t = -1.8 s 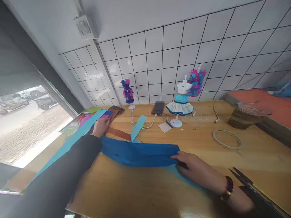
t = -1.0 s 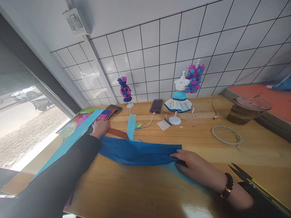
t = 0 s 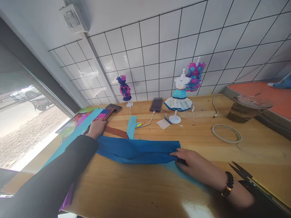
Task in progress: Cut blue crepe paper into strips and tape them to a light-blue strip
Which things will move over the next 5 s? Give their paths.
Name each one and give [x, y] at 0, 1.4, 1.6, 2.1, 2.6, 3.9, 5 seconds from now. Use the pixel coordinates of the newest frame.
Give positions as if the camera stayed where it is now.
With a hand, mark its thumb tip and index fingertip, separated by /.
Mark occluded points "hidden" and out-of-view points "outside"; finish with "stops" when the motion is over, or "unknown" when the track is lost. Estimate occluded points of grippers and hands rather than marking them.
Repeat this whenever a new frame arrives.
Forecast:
wide dark blue crepe paper sheet: [135, 151] [132, 149] [136, 148] [139, 147] [143, 145] [138, 149] [138, 151]
left hand: [104, 124]/[108, 122] [114, 131]/[115, 123] [117, 142]/[119, 131] [117, 145]/[119, 140] [119, 141]/[121, 141] [132, 154]/[134, 157] [109, 136]/[112, 131]
right hand: [178, 161]/[168, 158] [181, 157]/[170, 152] [186, 150]/[176, 142] [195, 145]/[184, 137] [207, 140]/[195, 126] [196, 147]/[183, 140] [196, 147]/[183, 139]

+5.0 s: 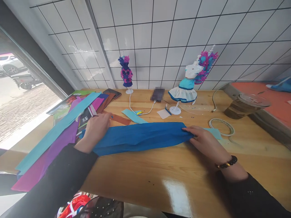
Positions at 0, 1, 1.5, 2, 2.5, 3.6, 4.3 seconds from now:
wide dark blue crepe paper sheet: [137, 137] [129, 140] [129, 143] [130, 144] [128, 144] [132, 147] [132, 147]
left hand: [108, 121]/[111, 117] [121, 154]/[127, 155] [120, 158]/[125, 158] [119, 163]/[123, 161] [120, 161]/[122, 160] [116, 163]/[123, 162] [104, 168]/[112, 164]
right hand: [192, 137]/[181, 130] [185, 158]/[181, 159] [190, 171]/[187, 170] [195, 172]/[191, 172] [193, 175]/[189, 166] [182, 180]/[178, 172] [179, 178]/[181, 169]

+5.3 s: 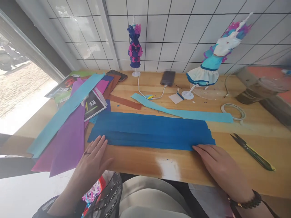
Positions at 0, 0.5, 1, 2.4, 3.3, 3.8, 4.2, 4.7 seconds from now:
left hand: [112, 159]/[108, 140] [142, 148]/[144, 140] [151, 146]/[155, 148] [159, 144]/[154, 147] stops
right hand: [204, 157]/[193, 148] [213, 159]/[205, 151] [217, 158]/[212, 155] [220, 151]/[222, 157] [219, 150]/[226, 161] stops

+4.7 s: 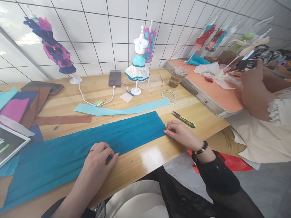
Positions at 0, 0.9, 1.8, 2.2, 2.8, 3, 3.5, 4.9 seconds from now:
left hand: [117, 153]/[112, 159] [113, 155]/[128, 153] stops
right hand: [165, 131]/[171, 136] [169, 130]/[166, 129] [135, 176]/[130, 154] [142, 169]/[138, 150] [153, 164]/[148, 146] [156, 164]/[150, 146] [155, 163]/[150, 145] [148, 165]/[143, 149]

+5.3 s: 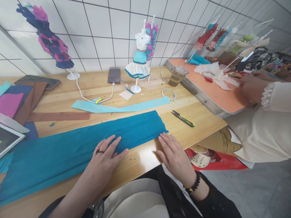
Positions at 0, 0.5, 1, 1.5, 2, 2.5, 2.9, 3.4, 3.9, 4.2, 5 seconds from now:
wide dark blue crepe paper sheet: [95, 145] [95, 145] [94, 146] [96, 145] [100, 143] [117, 133] stops
left hand: [114, 154]/[128, 151] [114, 154]/[128, 151] [113, 154]/[128, 151] [114, 155]/[128, 151] [113, 156]/[126, 151] [114, 158]/[126, 151] [114, 159]/[126, 152] [115, 159]/[127, 152] [114, 157]/[128, 145] [118, 152]/[122, 150] [117, 149]/[113, 155]
right hand: [157, 152]/[157, 138] [160, 151]/[159, 136] [166, 138]/[160, 134] [163, 140]/[157, 136] [165, 134]/[161, 131] [175, 130]/[168, 126] [155, 152]/[147, 145] [154, 149]/[147, 141] [153, 138]/[148, 131] stops

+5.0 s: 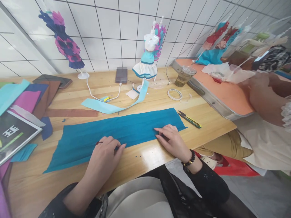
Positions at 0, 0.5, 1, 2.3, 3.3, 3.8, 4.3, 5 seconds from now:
left hand: [124, 145]/[120, 151] [123, 146]/[118, 152] [124, 145]/[118, 152] [131, 148]/[137, 145] [128, 149]/[137, 146] [128, 150]/[137, 146] [127, 149]/[136, 146] [136, 152]/[141, 146]
right hand: [158, 136]/[154, 130] [158, 136]/[154, 130] [158, 135]/[154, 130] [152, 145]/[149, 141] [160, 146]/[152, 139] [154, 148]/[152, 141] [154, 154]/[150, 142] [163, 148]/[161, 134]

